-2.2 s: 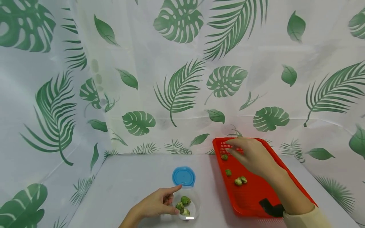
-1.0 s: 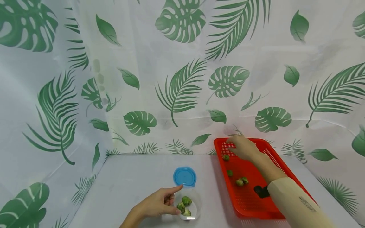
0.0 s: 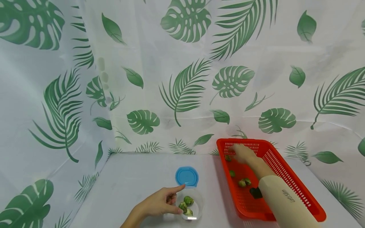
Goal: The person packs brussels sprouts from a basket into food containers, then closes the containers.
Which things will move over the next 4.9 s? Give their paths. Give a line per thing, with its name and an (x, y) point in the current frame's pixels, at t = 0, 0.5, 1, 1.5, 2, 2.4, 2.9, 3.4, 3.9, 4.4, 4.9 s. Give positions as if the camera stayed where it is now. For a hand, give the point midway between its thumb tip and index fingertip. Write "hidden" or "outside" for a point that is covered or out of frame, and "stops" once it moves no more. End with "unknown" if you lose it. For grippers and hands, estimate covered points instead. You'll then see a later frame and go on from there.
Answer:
green brussels sprout: (228, 158) (228, 158) (228, 158) (229, 159) (230, 160) (230, 160) (230, 161) (231, 161) (231, 159) (232, 156) (232, 151)
right hand: (235, 155) (234, 157) (234, 160) (233, 160) (234, 161) (235, 161) (234, 162) (234, 162) (234, 161) (235, 155) (236, 150)

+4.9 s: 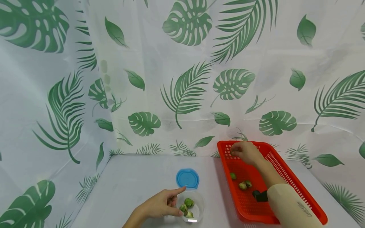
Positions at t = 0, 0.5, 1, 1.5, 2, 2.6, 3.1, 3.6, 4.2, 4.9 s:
green brussels sprout: (233, 153) (230, 150) (226, 147) (221, 148) (215, 150) (208, 154) (205, 159) (205, 167) (205, 174) (202, 180)
right hand: (236, 152) (234, 149) (229, 148) (225, 149) (219, 150) (214, 156) (212, 162) (211, 169) (211, 176) (208, 182)

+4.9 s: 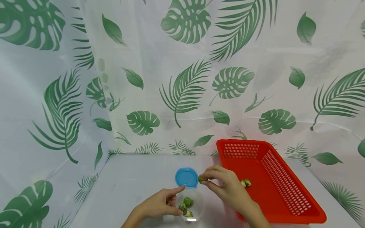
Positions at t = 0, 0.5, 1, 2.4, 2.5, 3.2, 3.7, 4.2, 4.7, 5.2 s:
green brussels sprout: (201, 179) (199, 185) (196, 189) (194, 199) (194, 199) (193, 204) (192, 205) (191, 206) stops
right hand: (207, 181) (204, 187) (202, 191) (198, 199) (198, 199) (197, 203) (195, 205) stops

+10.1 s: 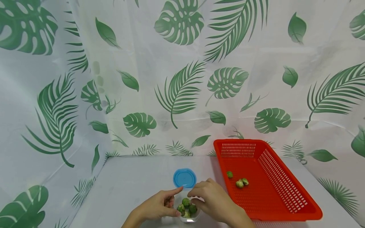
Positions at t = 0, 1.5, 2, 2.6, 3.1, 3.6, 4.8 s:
right hand: (195, 200) (210, 180) (216, 176) (224, 167) (229, 162) (231, 159) (232, 160)

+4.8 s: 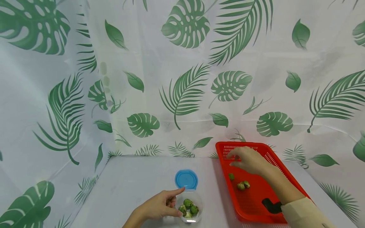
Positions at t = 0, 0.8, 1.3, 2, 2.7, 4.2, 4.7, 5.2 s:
right hand: (234, 162) (236, 163) (236, 163) (239, 172) (239, 174) (236, 177) stops

